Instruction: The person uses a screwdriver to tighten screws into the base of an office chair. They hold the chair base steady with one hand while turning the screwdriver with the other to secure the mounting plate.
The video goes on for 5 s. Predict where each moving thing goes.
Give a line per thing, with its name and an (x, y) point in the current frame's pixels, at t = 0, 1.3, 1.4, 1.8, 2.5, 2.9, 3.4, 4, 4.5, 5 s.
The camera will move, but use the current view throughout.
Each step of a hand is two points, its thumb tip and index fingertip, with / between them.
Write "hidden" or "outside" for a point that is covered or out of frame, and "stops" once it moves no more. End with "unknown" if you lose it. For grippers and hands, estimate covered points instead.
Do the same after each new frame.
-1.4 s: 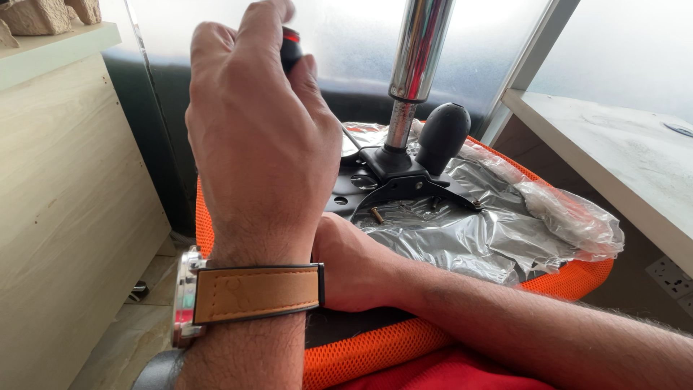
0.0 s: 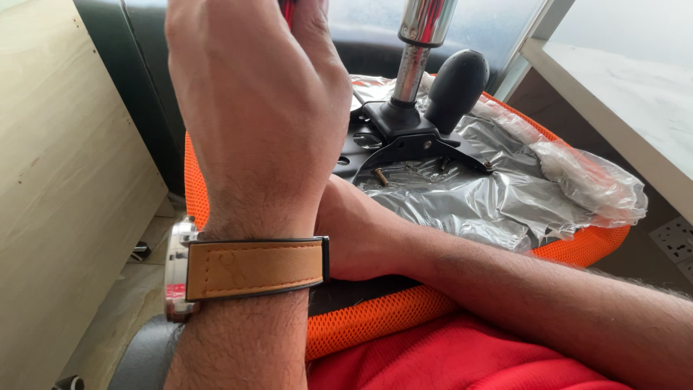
red and black screwdriver: (287, 13) (300, 21) (296, 17) (290, 4) (293, 8) (289, 6) (284, 3) outside (282, 21) outside
left hand: outside/(295, 6) outside outside outside outside outside outside outside (310, 2)/outside outside

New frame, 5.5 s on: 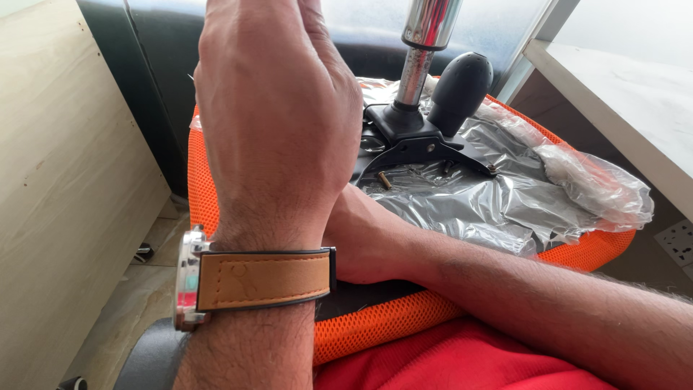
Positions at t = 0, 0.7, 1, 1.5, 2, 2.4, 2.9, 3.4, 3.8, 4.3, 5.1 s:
red and black screwdriver: outside (291, 0) (304, 22) (321, 19) (324, 25) (337, 34) outside outside (370, 26) outside (343, 44)
left hand: outside/(306, 7) (309, 7)/outside outside outside (348, 9)/outside (386, 5)/outside (348, 0)/outside outside (419, 11)/(392, 4) outside (396, 26)/(350, 8)
right hand: (281, 251)/(281, 224) (285, 263)/(281, 216) (288, 269)/(278, 215) (292, 262)/(289, 224) (282, 261)/(275, 213) (282, 250)/(278, 223) (282, 260)/(277, 224) (279, 259)/(278, 221) (282, 255)/(276, 223) (285, 258)/(284, 227) (280, 254)/(275, 224)

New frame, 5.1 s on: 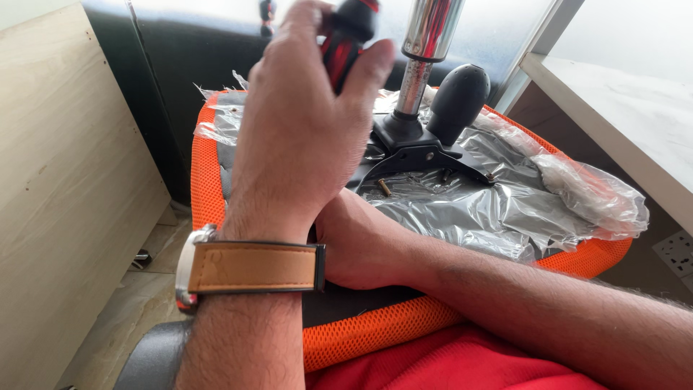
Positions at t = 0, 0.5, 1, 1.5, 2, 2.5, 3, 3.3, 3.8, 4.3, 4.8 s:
red and black screwdriver: (342, 56) (284, 23) (278, 6) (357, 64) (289, 49) (267, 30) (273, 31) (288, 45) (300, 18) (313, 36) (313, 41)
left hand: (394, 40)/(349, 22) (321, 10)/outside outside (417, 52)/(383, 29) (340, 33)/(306, 27) (320, 1)/outside (314, 4)/outside (322, 15)/(296, 14) (333, 19)/outside (355, 30)/(327, 14) (350, 23)/outside
right hand: (280, 260)/(275, 231) (276, 261)/(277, 230) (277, 265)/(272, 238) (282, 266)/(276, 233) (275, 259)/(287, 242) (274, 258)/(282, 244) (271, 262)/(279, 241) (273, 266)/(273, 243) (279, 253)/(268, 235) (272, 255)/(275, 241) (280, 250)/(277, 232)

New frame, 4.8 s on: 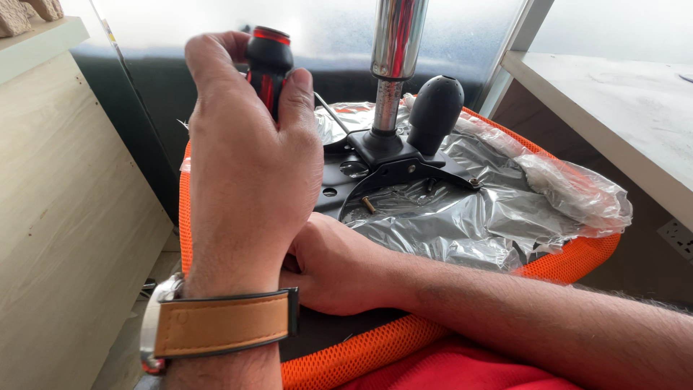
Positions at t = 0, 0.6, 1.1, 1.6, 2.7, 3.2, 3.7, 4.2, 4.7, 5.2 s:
red and black screwdriver: (266, 89) (279, 101) (297, 102) (306, 101) (257, 104) (225, 80) (246, 84) (241, 82) (269, 95) (334, 99)
left hand: (299, 70)/(250, 49) (329, 70)/(260, 52) (325, 109)/(280, 95) (337, 94)/(290, 85) (292, 102)/(229, 84) (249, 24)/(266, 51) (274, 48)/(274, 64) (270, 49)/(274, 73) (310, 77)/(268, 73) (320, 67)/(340, 122)
right hand: (261, 285)/(258, 267) (257, 289)/(251, 270) (257, 285)/(258, 273) (267, 292)/(268, 276) (266, 300)/(268, 277) (257, 298)/(259, 273) (257, 296)/(265, 275) (255, 294)/(257, 272) (257, 298)/(258, 282) (266, 293)/(275, 278)

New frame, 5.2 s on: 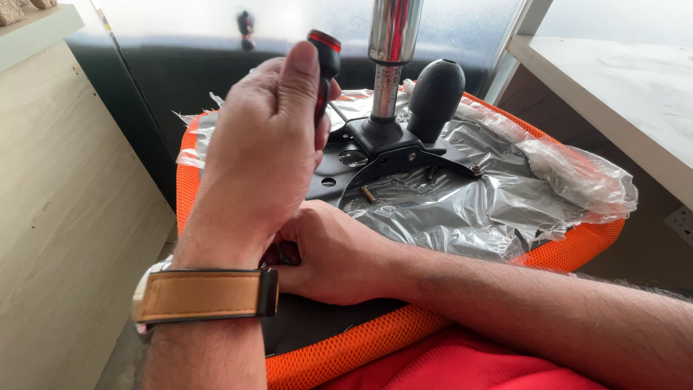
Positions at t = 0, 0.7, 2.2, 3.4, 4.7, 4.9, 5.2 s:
red and black screwdriver: (324, 81) (236, 70) (284, 86) (235, 42) (250, 76) (249, 81) (208, 53)
left hand: (307, 47)/(331, 107) (276, 64)/(218, 62) (268, 51)/(295, 84) (267, 38)/(266, 67) (289, 53)/(252, 39) (302, 78)/(274, 65) (246, 22)/(258, 72)
right hand: (260, 284)/(270, 269) (258, 283)/(246, 265) (247, 284)/(255, 268) (248, 292)/(252, 275) stops

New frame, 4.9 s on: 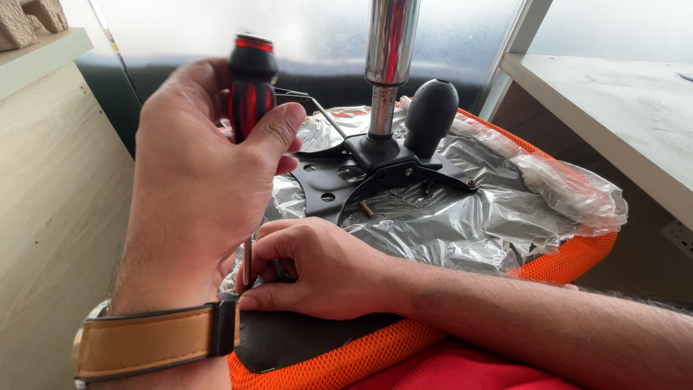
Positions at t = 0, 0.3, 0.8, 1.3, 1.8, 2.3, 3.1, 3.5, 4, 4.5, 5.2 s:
red and black screwdriver: (250, 110) (212, 87) (233, 106) (229, 112) (213, 106) (220, 104) (251, 103) (225, 99) (221, 111) (245, 115) (253, 116)
left hand: (299, 107)/(273, 95) (246, 59)/(259, 102) (287, 83)/(242, 71) (278, 92)/(225, 74) (269, 75)/(212, 63) (254, 73)/(235, 78) (281, 100)/(270, 82) (251, 78)/(261, 101) (256, 90)/(256, 114) (294, 90)/(263, 131) (286, 96)/(236, 83)
right hand: (246, 309)/(248, 292) (246, 314)/(248, 292) (250, 306)/(254, 286) (238, 309)/(263, 285) (245, 313)/(249, 291) (240, 304)/(242, 292) (243, 306)/(241, 291) (247, 307)/(259, 283) (250, 302)/(252, 286) stops

